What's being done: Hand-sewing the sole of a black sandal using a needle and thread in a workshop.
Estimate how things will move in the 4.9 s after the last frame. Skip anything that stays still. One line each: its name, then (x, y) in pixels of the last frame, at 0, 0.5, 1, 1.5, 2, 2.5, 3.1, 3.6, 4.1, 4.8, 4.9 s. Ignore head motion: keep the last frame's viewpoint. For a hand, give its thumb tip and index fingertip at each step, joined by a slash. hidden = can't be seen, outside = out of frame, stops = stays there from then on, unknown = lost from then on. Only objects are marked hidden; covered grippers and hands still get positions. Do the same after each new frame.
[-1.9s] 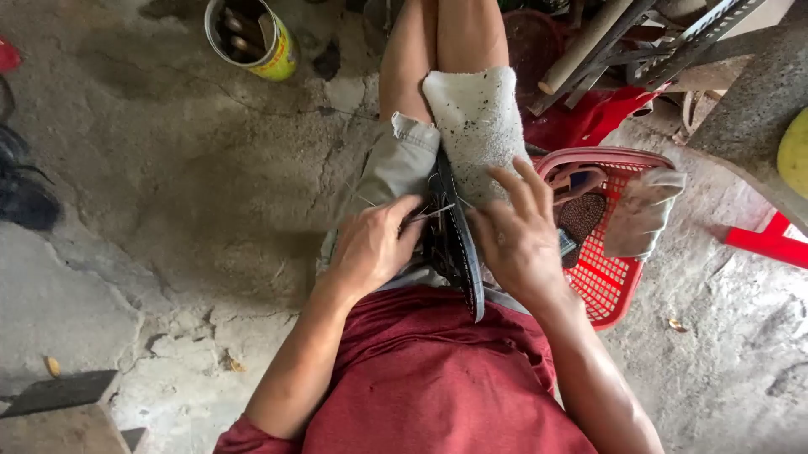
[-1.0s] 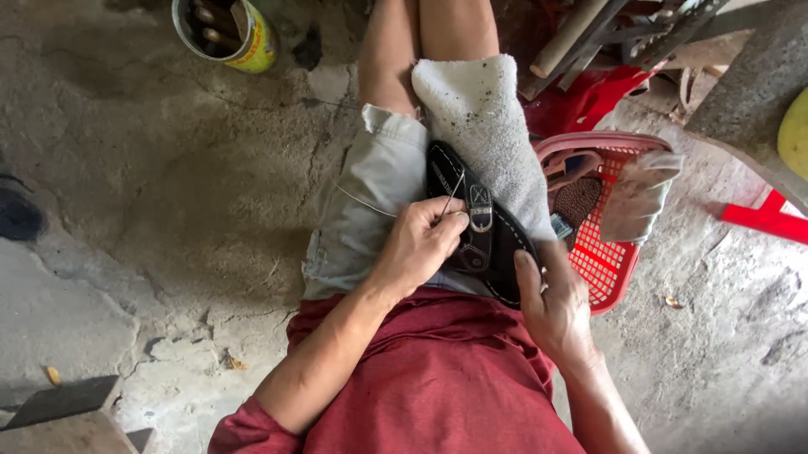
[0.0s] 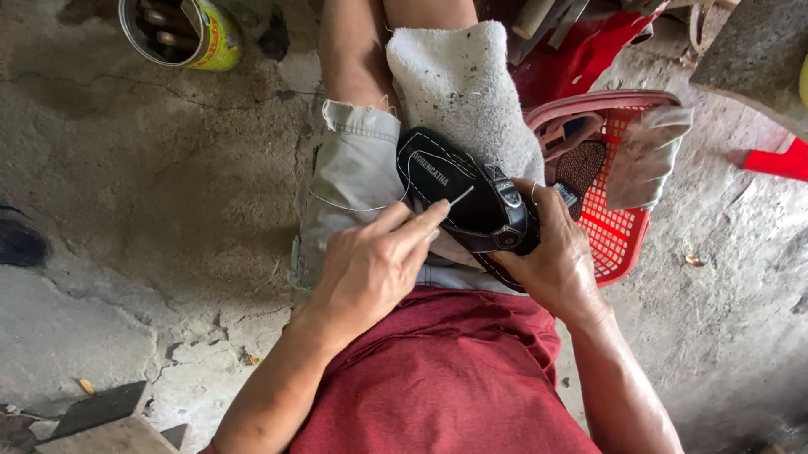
black sandal: (470, 204) (466, 202) (465, 203) (444, 226) (439, 221) (433, 224) (420, 240) (430, 234) (440, 231) (432, 221) (435, 217)
sewing awl needle: (452, 202) (454, 202) (453, 202) (396, 217) (393, 214) (394, 219) (382, 214) (387, 212) (306, 247) (375, 228) (378, 234)
white thread: (360, 208) (359, 206) (359, 205) (359, 198) (459, 211) (454, 213) (435, 203) (440, 200) (360, 218) (360, 200) (359, 199)
left hand: (428, 234)/(451, 205) (437, 226)/(462, 202) (435, 229)/(463, 201) (372, 235)/(392, 211) (381, 226)/(396, 214) (382, 223)/(392, 212) (386, 231)/(384, 218) (409, 225)/(388, 222) (349, 247)/(298, 273) (395, 229)/(398, 223) (396, 239)/(396, 243)
right hand: (493, 255)/(516, 185) (492, 256)/(513, 182) (490, 251)/(515, 184) (437, 306)/(479, 219) (450, 293)/(455, 220) (460, 248)/(486, 204) (454, 230)/(455, 220) (453, 218)/(439, 187) (457, 220)/(446, 218) (451, 279)/(464, 211) (457, 264)/(470, 211)

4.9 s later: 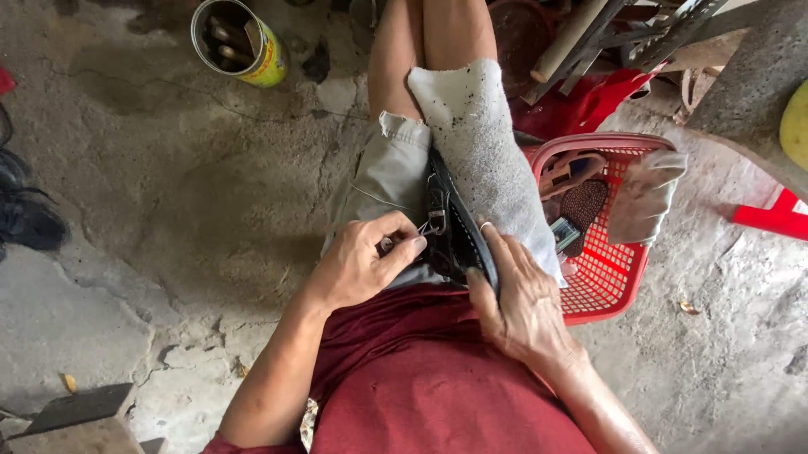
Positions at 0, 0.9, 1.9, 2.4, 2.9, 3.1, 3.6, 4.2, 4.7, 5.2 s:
black sandal: (457, 224) (487, 231) (457, 232) (457, 232) (466, 230) (465, 227) (455, 219) (459, 217) (466, 218) (468, 219)
sewing awl needle: (401, 238) (447, 174) (427, 203) (416, 219) (426, 218) (431, 219) (441, 226) (443, 217) (438, 216) (450, 209)
white thread: (389, 204) (460, 194) (467, 198) (435, 203) (440, 198) (418, 210) (390, 207) stops
left hand: (418, 244)/(417, 249) (445, 191)/(453, 176) (353, 216)/(357, 193) (421, 227)/(439, 221) (435, 226)/(454, 225) (437, 227)/(449, 226) (417, 264)/(437, 235) (416, 257)/(438, 229) (410, 246)/(430, 221) (420, 242)/(442, 221)
right hand: (473, 270)/(487, 226) (533, 254)/(525, 274) (540, 213)/(538, 196) (569, 213)/(556, 250) (497, 251)/(508, 277) (493, 248)/(502, 268) (464, 257)/(472, 232) (477, 252)/(487, 228) (473, 247)/(494, 220) (476, 247)/(487, 225)

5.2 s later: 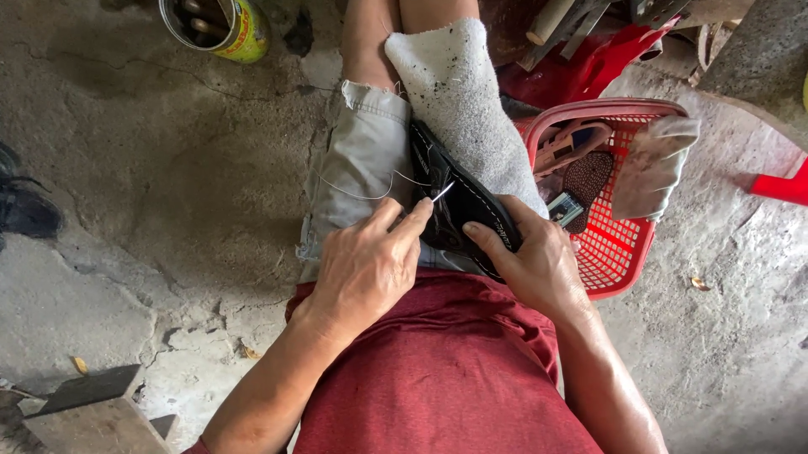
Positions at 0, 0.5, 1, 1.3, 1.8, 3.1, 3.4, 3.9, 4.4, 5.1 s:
black sandal: (461, 204) (460, 202) (448, 201) (447, 200) (451, 200) (451, 236) (450, 237) (462, 243) (460, 240) (441, 241)
sewing awl needle: (439, 194) (438, 198) (427, 195) (434, 191) (440, 180) hidden (424, 200) (410, 212) (359, 244) (391, 254)
white thread: (379, 195) (379, 195) (394, 184) (404, 182) hidden (465, 210) (462, 203) (443, 217) (406, 220) (417, 227)
left hand: (409, 231)/(431, 207) (410, 235)/(431, 209) (390, 218)/(421, 201) (401, 211)/(435, 196) (418, 202)/(449, 185) (427, 220)/(425, 204) (424, 219)/(420, 203) (434, 226)/(391, 225) (397, 250)/(348, 264) (410, 258)/(417, 245)
right hand: (469, 234)/(482, 209) (466, 235)/(482, 205) (462, 246)/(466, 206) (460, 251)/(462, 200) (455, 243)/(470, 197) (477, 222)/(464, 181) (489, 222)/(482, 157) (498, 223)/(484, 167) (492, 240)/(483, 245) (443, 296)/(465, 215)

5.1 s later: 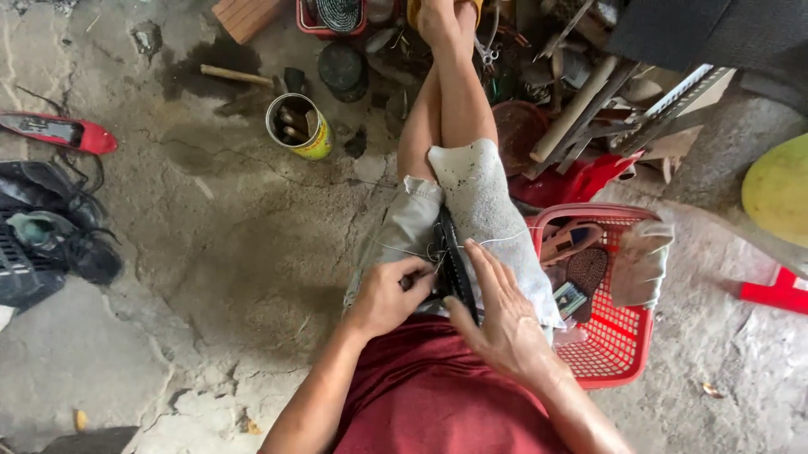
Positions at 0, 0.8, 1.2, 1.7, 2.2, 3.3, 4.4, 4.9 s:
black sandal: (453, 262) (460, 262) (471, 262) (469, 260) (481, 284) (458, 268) (470, 263) (508, 254)
sewing awl needle: (414, 277) (459, 282) (458, 267) (445, 270) (450, 283) (423, 269) (451, 277) (467, 288)
white thread: (436, 255) (476, 279) (479, 262) (476, 271) (473, 279) (504, 243) (399, 242) (491, 268)
left hand: (429, 282)/(434, 273) (463, 287)/(456, 288) (454, 274)/(461, 241) (447, 282)/(455, 290) (452, 289)/(460, 278) (428, 271)/(437, 268) (454, 282)/(468, 267) (472, 299)/(492, 275)
right hand: (452, 306)/(471, 243) (472, 282)/(469, 277) (484, 310)/(490, 305) (496, 301)/(491, 289) (490, 307)/(496, 299) (592, 252)/(578, 238) (485, 298)/(494, 303) (525, 316)/(524, 293)

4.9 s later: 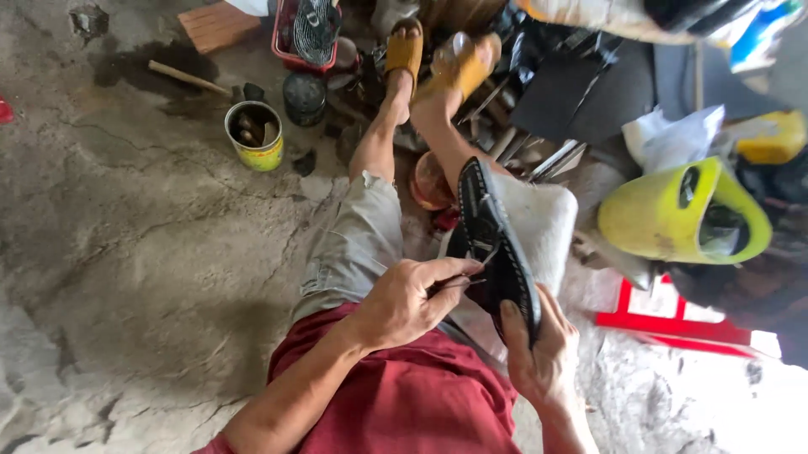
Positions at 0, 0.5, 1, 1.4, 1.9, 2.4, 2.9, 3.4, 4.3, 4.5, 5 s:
black sandal: (495, 250) (532, 259) (511, 297) (505, 283) (522, 272) (523, 266) (518, 265) (527, 267) (531, 292) (509, 283) (516, 284)
sewing awl needle: (454, 282) (446, 279) (297, 313) (384, 295) (501, 270) (518, 263) (510, 261) (509, 263) hidden hidden hidden
white thread: (480, 262) (507, 266) (403, 297) (450, 280) (462, 234) (462, 234) (462, 234) (462, 231) (526, 264) (539, 271) (520, 249)
left hand: (460, 293)/(480, 269) (458, 290)/(473, 273) (317, 319)/(309, 292) (423, 329)/(431, 294) (472, 305)/(491, 272) (484, 296)/(510, 264) (480, 298)/(502, 264) (468, 289)/(502, 264) (484, 279)/(504, 264) (462, 258)/(484, 254) (485, 265)/(483, 256)
right hand: (510, 310)/(509, 288) (555, 315)/(553, 282) (541, 340)/(531, 324) (524, 320)/(518, 309) (538, 313)/(529, 311) (545, 313)/(530, 301) (544, 312)/(526, 301) (533, 325)/(540, 281) (551, 329)/(566, 313) (628, 276)/(650, 270) (584, 325)/(551, 328)

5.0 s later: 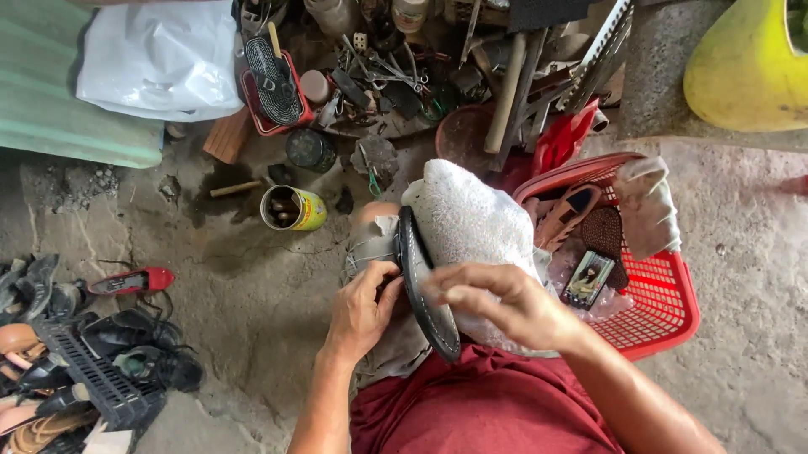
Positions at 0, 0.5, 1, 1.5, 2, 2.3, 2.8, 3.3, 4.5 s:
black sandal: (425, 284) (423, 286) (419, 283) (416, 277) (428, 269) (436, 269) (436, 270) (436, 271) (417, 281)
sewing awl needle: hidden (393, 281) (360, 309) (390, 287) (401, 287) (413, 276) (351, 307) (231, 343) (407, 316)
white thread: (379, 257) (376, 259) (386, 281) (400, 274) (400, 283) (418, 266) (386, 281) (393, 262) (445, 267)
left hand: (401, 277)/(399, 270) (410, 288)/(394, 279) (386, 302)/(364, 316) (392, 291)/(391, 273) (405, 295)/(395, 318) (404, 277)/(403, 258) (350, 327)/(352, 323) (283, 303)/(274, 285) (401, 305)/(413, 283)
right hand: (454, 299)/(439, 311) (445, 288)/(418, 260) (468, 303)/(449, 302) (422, 330)/(433, 268) (443, 316)/(443, 271) (454, 314)/(455, 290) (445, 307)/(449, 282) (504, 243)/(503, 221) (558, 223)/(558, 221)

